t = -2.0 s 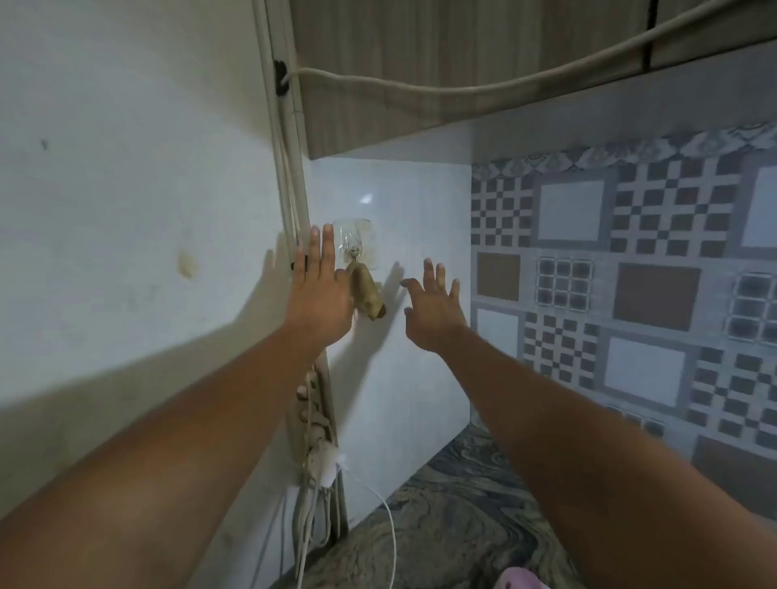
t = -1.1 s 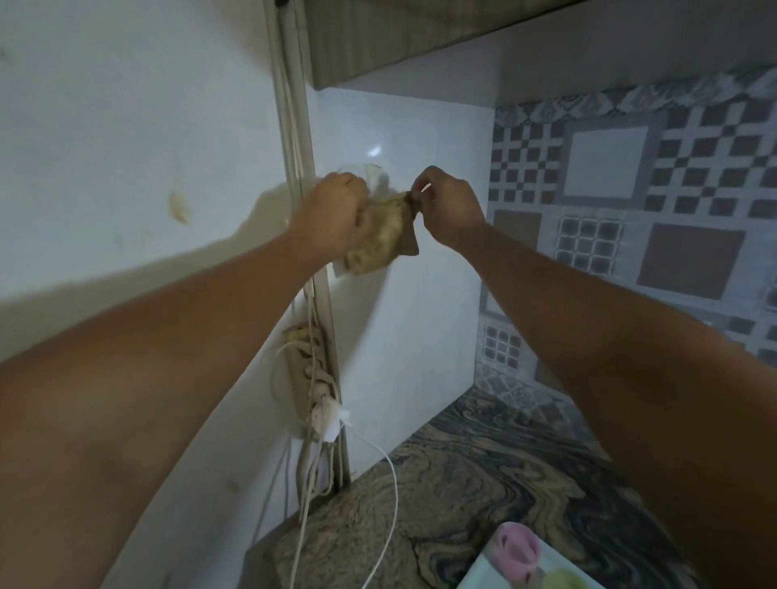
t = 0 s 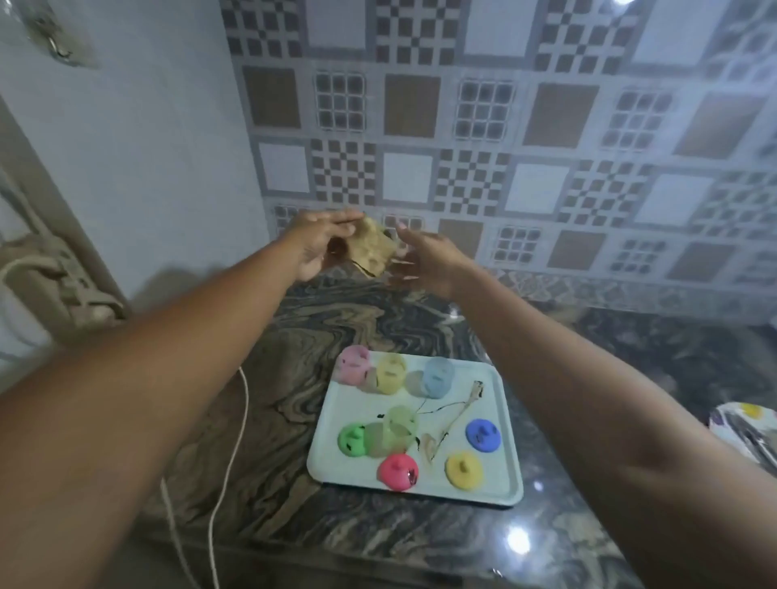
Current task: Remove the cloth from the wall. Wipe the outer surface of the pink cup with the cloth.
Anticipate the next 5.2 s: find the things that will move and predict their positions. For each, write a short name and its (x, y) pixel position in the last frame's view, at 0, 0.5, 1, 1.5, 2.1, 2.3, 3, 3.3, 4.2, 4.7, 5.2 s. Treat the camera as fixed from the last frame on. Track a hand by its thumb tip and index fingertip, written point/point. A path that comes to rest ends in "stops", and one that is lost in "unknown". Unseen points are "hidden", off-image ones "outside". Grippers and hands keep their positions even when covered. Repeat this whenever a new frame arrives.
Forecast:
tan cloth: (370, 248) (415, 262) (384, 297) (382, 319) (402, 339) (402, 343) (402, 273) (422, 261) (424, 258) (430, 248) (418, 231)
translucent pink cup: (352, 364) (352, 364) (352, 364) (352, 364) (352, 364) (355, 364) (377, 277) (394, 259) (400, 259) (404, 252) (399, 245)
left hand: (354, 236)/(363, 219) (402, 254)/(406, 237) (377, 281)/(370, 279) (377, 299)/(373, 290) (356, 362)/(366, 358) (355, 363)/(358, 365) (368, 258)/(377, 252) (376, 241)/(384, 227) (385, 234)/(393, 228) (390, 230)/(395, 220) (391, 223)/(398, 212)
right hand: (397, 230)/(390, 242) (433, 250)/(443, 233) (405, 296)/(400, 284) (380, 312)/(389, 310) (405, 323)/(404, 327) (409, 325)/(403, 334) (383, 293)/(385, 280) (389, 287)/(403, 269) (391, 271)/(415, 259) (391, 267)/(419, 251) (391, 264)/(423, 226)

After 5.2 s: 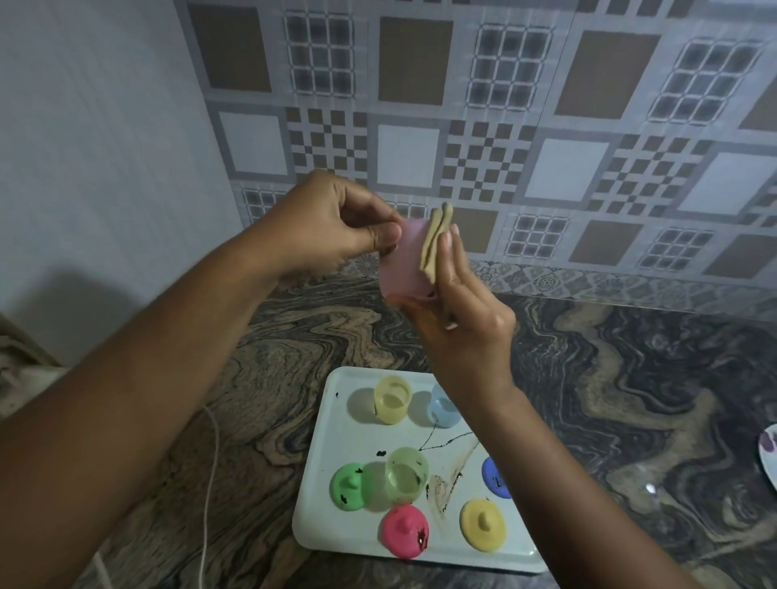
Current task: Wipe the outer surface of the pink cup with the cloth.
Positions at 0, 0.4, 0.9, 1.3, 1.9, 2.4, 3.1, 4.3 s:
tan cloth: (435, 245) (437, 240) (437, 243) (435, 232) (419, 226) (428, 241) (460, 236) (479, 240)
translucent pink cup: (406, 261) (405, 256) (408, 257) (405, 245) (391, 240) (396, 246) (418, 231) (441, 239)
left hand: (397, 237)/(407, 221) (386, 236)/(397, 231) (397, 234)/(407, 230) (394, 222)/(402, 221) (390, 214)/(400, 205) (403, 213)/(412, 206) (387, 207)/(398, 195) (429, 211)/(434, 198)
right hand: (397, 294)/(442, 239) (448, 274)/(449, 252) (433, 284)/(447, 256) (437, 273)/(453, 247) (373, 293)/(412, 231) (396, 281)/(448, 231) (403, 273)/(457, 217) (421, 275)/(494, 216)

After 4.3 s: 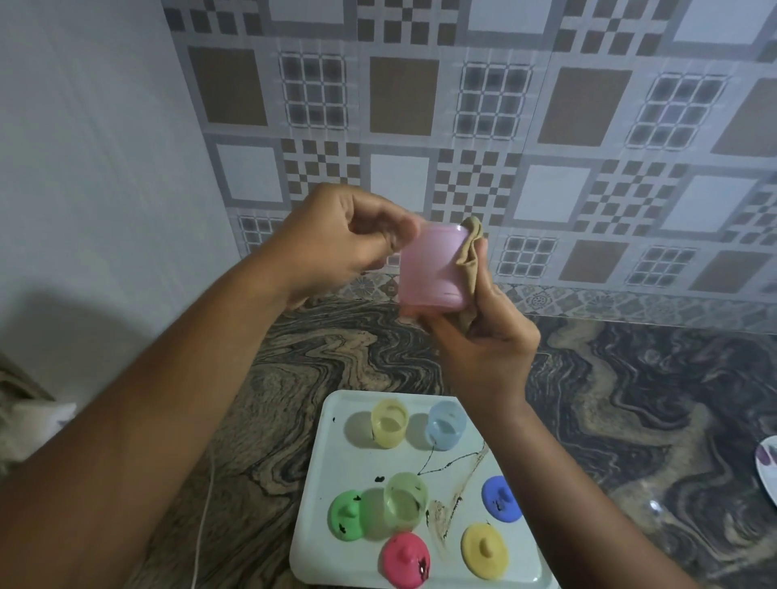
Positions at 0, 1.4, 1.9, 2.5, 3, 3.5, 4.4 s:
tan cloth: (469, 267) (475, 337) (457, 307) (470, 298) (461, 287) (456, 280) (458, 287)
translucent pink cup: (432, 267) (447, 336) (431, 321) (441, 315) (430, 301) (424, 294) (428, 301)
left hand: (420, 242)/(424, 229) (441, 311)/(443, 307) (429, 297)/(430, 298) (425, 293)/(429, 290) (417, 279)/(426, 282) (411, 274)/(416, 274) (433, 269)/(437, 260)
right hand: (414, 302)/(482, 244) (431, 366)/(489, 321) (451, 346)/(462, 316) (470, 336)/(480, 308) (451, 327)/(462, 298) (448, 316)/(461, 288) (448, 325)/(464, 296)

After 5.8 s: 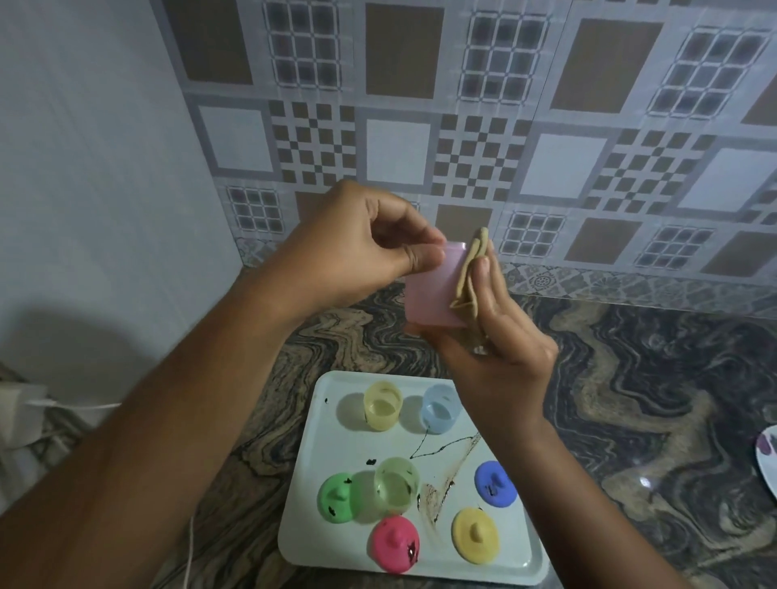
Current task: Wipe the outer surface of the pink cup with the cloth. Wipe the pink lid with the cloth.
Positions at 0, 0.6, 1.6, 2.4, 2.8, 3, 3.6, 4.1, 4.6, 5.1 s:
tan cloth: (470, 279) (469, 269) (478, 289) (477, 275) (481, 276) (472, 269) (430, 279) (412, 302) (393, 305) (389, 309)
translucent pink cup: (435, 285) (433, 265) (438, 281) (438, 276) (436, 266) (436, 276) (405, 279) (370, 280) (357, 317) (350, 327)
left hand: (442, 253)/(445, 235) (422, 249)/(427, 234) (420, 254)/(427, 238) (429, 241)/(431, 227) (416, 236)/(420, 229) (428, 240)/(435, 224) (396, 253)/(405, 244) (366, 283)/(366, 275) (359, 322)/(357, 329) (346, 339)/(344, 348)
right hand: (416, 319)/(483, 260) (419, 304)/(467, 255) (427, 311)/(471, 274) (426, 311)/(487, 259) (429, 299)/(480, 259) (425, 313)/(489, 252) (424, 316)/(437, 272) (404, 331)/(411, 300) (389, 312)/(396, 306) (386, 312)/(391, 311)

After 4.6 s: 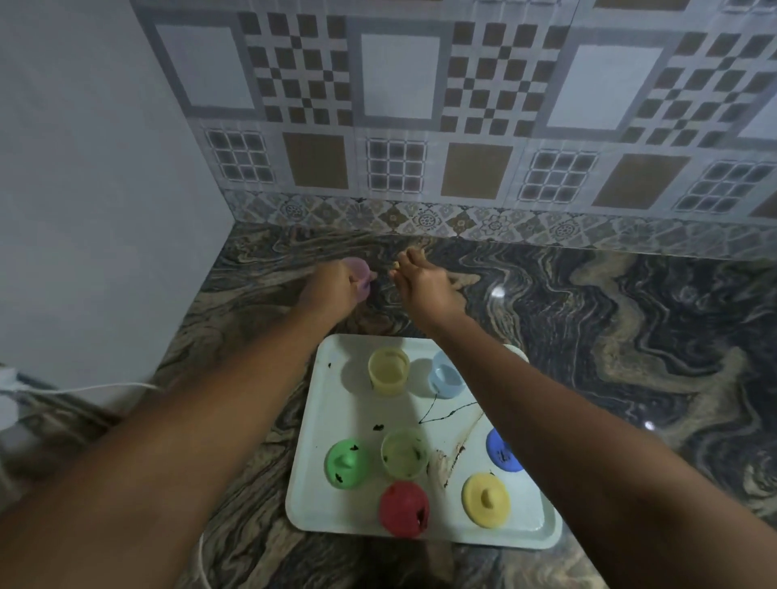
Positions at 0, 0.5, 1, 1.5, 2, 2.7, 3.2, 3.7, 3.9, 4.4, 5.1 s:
tan cloth: (398, 264) (394, 267) (415, 349) (455, 494) (454, 508) (449, 543) (434, 481) (423, 493) (430, 489) (436, 483) (439, 495)
translucent pink cup: (358, 278) (352, 288) (350, 295) stops
pink lid with knob: (404, 509) (404, 509) (404, 509) (404, 509) (411, 504) (407, 489) (400, 460) (397, 441) (400, 452) (400, 440) (411, 441)
left hand: (361, 284)/(359, 291) (347, 301)/(346, 311) (369, 303)/(361, 276) (398, 523)/(406, 496) (419, 503)/(412, 484) (395, 506)/(398, 481) (387, 474)/(402, 453) (394, 474)/(412, 454) (392, 463)/(410, 467) (391, 451)/(421, 448) (378, 414)/(427, 421)
right hand: (394, 272)/(401, 264) (391, 271)/(397, 269) (420, 296)/(416, 320) (476, 481)/(462, 486) (461, 503)/(447, 502) (469, 494)/(448, 487) (440, 498)/(438, 452) (433, 483)/(432, 460) (444, 456)/(442, 436) (445, 449)/(443, 428) (451, 446)/(443, 428)

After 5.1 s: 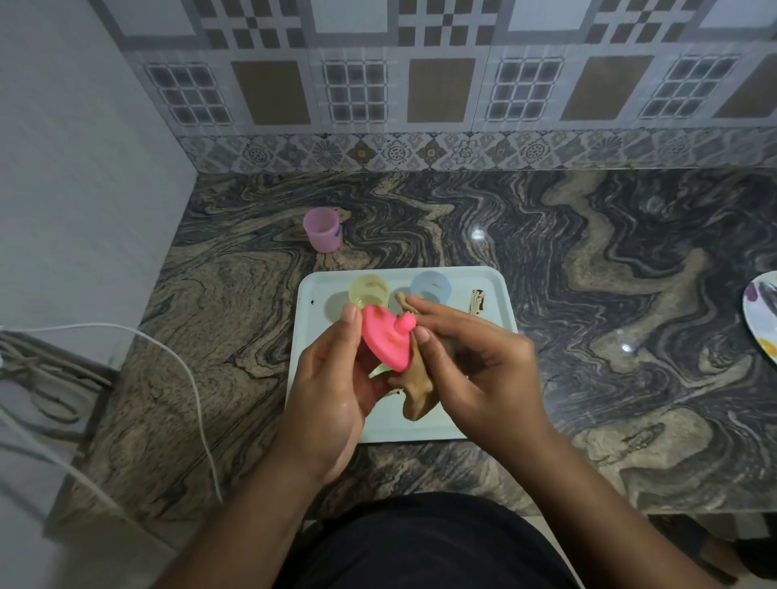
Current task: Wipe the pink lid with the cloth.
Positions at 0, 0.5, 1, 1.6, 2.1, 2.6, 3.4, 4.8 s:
tan cloth: (416, 376) (422, 323) (408, 309) (419, 312) (421, 335) (422, 337) (422, 328) (428, 314)
pink lid with knob: (387, 336) (387, 318) (380, 317) (391, 327) (386, 313) (391, 315) (394, 327) (392, 297)
left hand: (351, 307)/(400, 315) (372, 328)/(403, 307) (366, 324)/(393, 309) (348, 304)/(400, 310) (349, 303)/(396, 301) (363, 312)/(401, 308) (384, 327)/(404, 317) (366, 299)/(395, 290)
right hand: (424, 333)/(415, 320) (424, 331)/(421, 302) (423, 327)/(413, 311) (429, 312)/(420, 301) (427, 314)/(420, 302) (428, 314)/(421, 303) (426, 309)/(418, 298) (434, 289)/(426, 277)

